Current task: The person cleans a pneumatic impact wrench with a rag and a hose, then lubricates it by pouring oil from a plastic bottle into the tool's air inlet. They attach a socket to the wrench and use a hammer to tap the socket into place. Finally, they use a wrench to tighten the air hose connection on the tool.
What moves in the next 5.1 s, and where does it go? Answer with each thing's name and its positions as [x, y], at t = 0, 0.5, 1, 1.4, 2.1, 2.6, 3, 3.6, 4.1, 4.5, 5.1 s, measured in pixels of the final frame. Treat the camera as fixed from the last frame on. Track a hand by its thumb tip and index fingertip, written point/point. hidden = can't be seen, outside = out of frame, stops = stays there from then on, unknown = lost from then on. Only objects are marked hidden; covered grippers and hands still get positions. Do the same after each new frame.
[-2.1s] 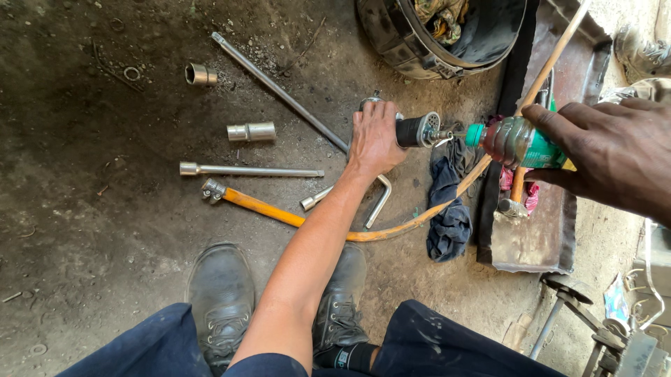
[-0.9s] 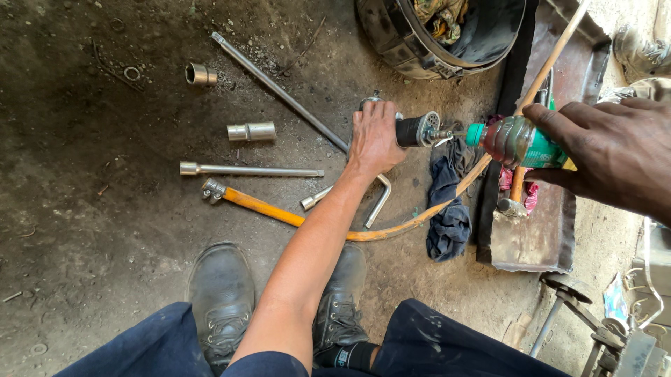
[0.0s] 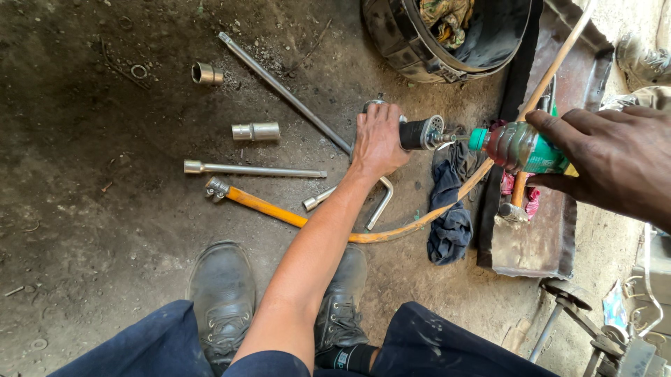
right hand: [542, 187]/[535, 116] [541, 187]/[537, 119] [541, 187]/[536, 118] [542, 187]/[534, 114] [544, 185]/[536, 114] [541, 184]/[533, 113] [542, 183]/[533, 113] [541, 184]/[532, 114] [540, 186]/[533, 115] [541, 186]/[534, 116] [516, 176]/[523, 114]

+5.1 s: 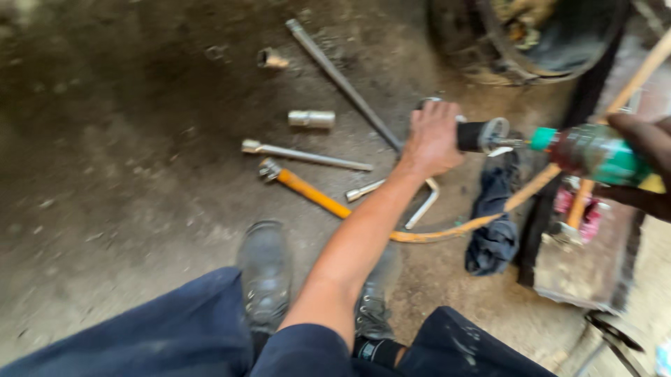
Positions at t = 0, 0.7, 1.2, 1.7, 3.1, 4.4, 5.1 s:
silver pneumatic impact wrench: [467, 135] [461, 130] [455, 125] [452, 123] [437, 130] [428, 109] [454, 115]
plastic oil bottle with green label: [600, 155] [570, 214] [549, 225] [532, 234] [573, 247] [552, 254] [552, 254]
yellow patterned rag: [524, 19] [524, 19] [524, 19] [524, 19] [524, 19] [543, 127] [483, 105]
left hand: [455, 151]/[457, 116] [458, 139]/[457, 109] [455, 138]/[453, 104] [454, 138]/[452, 99] [445, 147]/[447, 119] [442, 145]/[445, 114] [455, 130]/[446, 87]
right hand: [577, 188]/[593, 121] [519, 167]/[551, 135] unknown

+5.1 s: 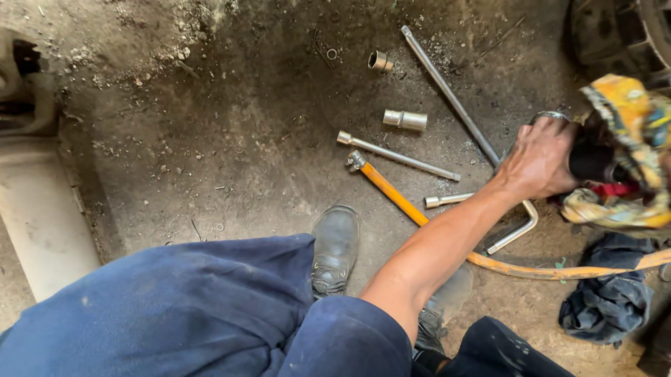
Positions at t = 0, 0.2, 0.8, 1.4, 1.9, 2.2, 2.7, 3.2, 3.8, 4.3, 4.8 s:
silver pneumatic impact wrench: [582, 159] [576, 155] [576, 167] [567, 154] [566, 160] [580, 171] [591, 169] [622, 184] [613, 151] [610, 178] [610, 178]
yellow patterned rag: [627, 152] [606, 205] [627, 170] [653, 189] [598, 200] [602, 201] outside outside outside stops
orange air hose: [556, 273] [556, 273] [556, 273] [556, 273] [556, 273] [556, 273] [556, 273] [556, 273] [556, 273] [556, 282] [584, 295]
left hand: [582, 176]/[576, 128] [574, 174]/[579, 127] [559, 182]/[563, 144] [567, 188]/[570, 155] [554, 191]/[577, 154] [563, 193]/[578, 151] [554, 191]/[566, 158] [564, 192]/[572, 165] [549, 178]/[577, 120] [359, 135]/[364, 97] [434, 83]/[433, 106]
right hand: [614, 179]/[620, 173] [623, 183]/[626, 171] [611, 222]/[630, 177] [624, 231]/[633, 179] [611, 219]/[613, 179] [642, 226]/[596, 192] outside unknown

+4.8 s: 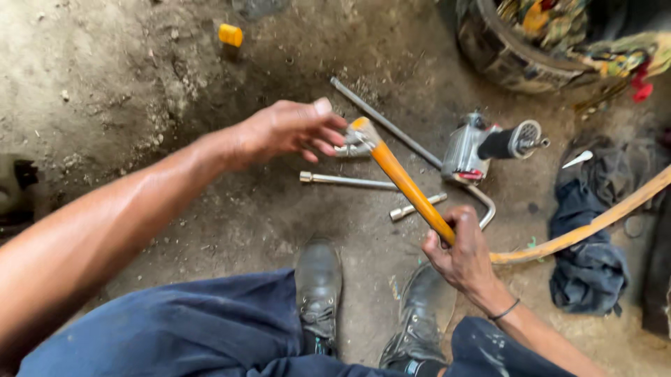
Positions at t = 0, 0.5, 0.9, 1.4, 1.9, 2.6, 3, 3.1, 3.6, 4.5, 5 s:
silver pneumatic impact wrench: [477, 149] [477, 149] [477, 149] [477, 149] [477, 149] [477, 149] [476, 144] [473, 147] [493, 156] [454, 148] [419, 151]
orange air hose: [529, 253] [537, 235] [549, 238] [657, 225] [644, 180] [627, 169] [601, 156] [579, 160] [652, 208] outside outside
left hand: [327, 111]/[344, 128] [419, 254]/[437, 213] [437, 280]/[443, 237] [425, 221]/[410, 216] [400, 233]/[383, 232] [411, 229]/[391, 229] [421, 223]/[403, 224] [427, 222]/[408, 224] [495, 185]/[466, 215] [509, 180]/[518, 180] [478, 168]/[491, 150]
right hand: [428, 235]/[444, 219] [427, 242]/[448, 225] [423, 262]/[444, 233] outside/[667, 212] [666, 193]/[652, 169] [650, 175]/[634, 159] [628, 157]/[617, 142] [613, 161]/[598, 147] outside/[660, 197] [576, 309]/[569, 286] [600, 320]/[596, 275]

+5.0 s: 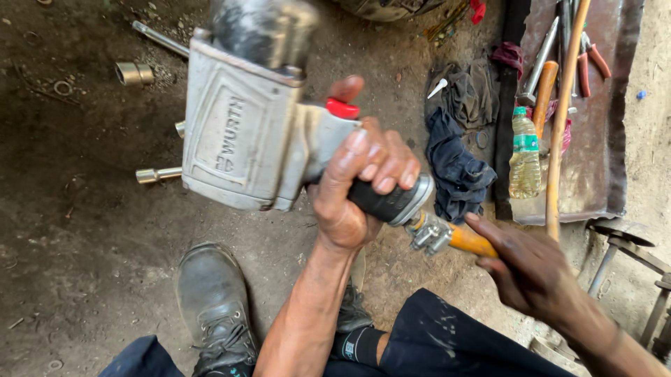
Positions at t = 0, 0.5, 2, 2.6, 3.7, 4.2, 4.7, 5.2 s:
silver pneumatic impact wrench: [267, 131] [244, 129] [215, 146] [256, 132] [281, 142] [278, 136] [269, 123] [290, 103]
orange air hose: [553, 215] [541, 225] [533, 220] [539, 237] [500, 287] [501, 274] [497, 275] [515, 257]
left hand: [357, 141]/[369, 108] [337, 151]/[347, 95] [320, 166]/[323, 105] [356, 172]/[358, 195] [325, 148]/[332, 139] [310, 145]/[334, 139] [319, 143]/[326, 153] [351, 128]/[359, 147]
right hand: [477, 259]/[472, 219] [460, 265]/[458, 234] [460, 269]/[458, 234] [451, 284]/[451, 251] [362, 242]/[365, 239] [363, 233]/[363, 216] [355, 224]/[363, 201] [382, 194]/[382, 205]

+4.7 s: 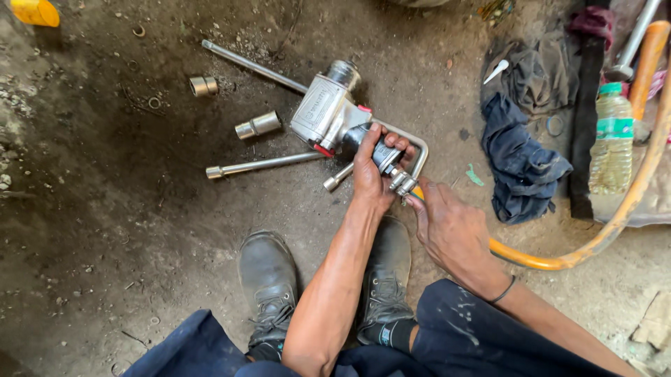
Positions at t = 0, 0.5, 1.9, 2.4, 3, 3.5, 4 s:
silver pneumatic impact wrench: [330, 113] [347, 93] [314, 92] [322, 92] [287, 67] [107, 80] [299, 56]
orange air hose: [577, 257] [598, 235] [574, 225] [571, 233] [626, 225] [546, 214] [505, 201]
long chrome socket: [258, 126] [258, 126] [245, 128] [256, 131] hidden hidden [243, 92]
left hand: [376, 127]/[382, 137] [406, 109]/[416, 128] [350, 120]/[364, 125] [355, 117]/[375, 121] [296, 89]/[306, 108] [266, 126]/[283, 137] [350, 95]/[349, 95]
right hand: [411, 203]/[420, 181] [438, 171]/[440, 184] [389, 174]/[385, 174] [410, 188]/[424, 176] [429, 190]/[426, 141] [403, 200]/[394, 167] [405, 181]/[380, 182]

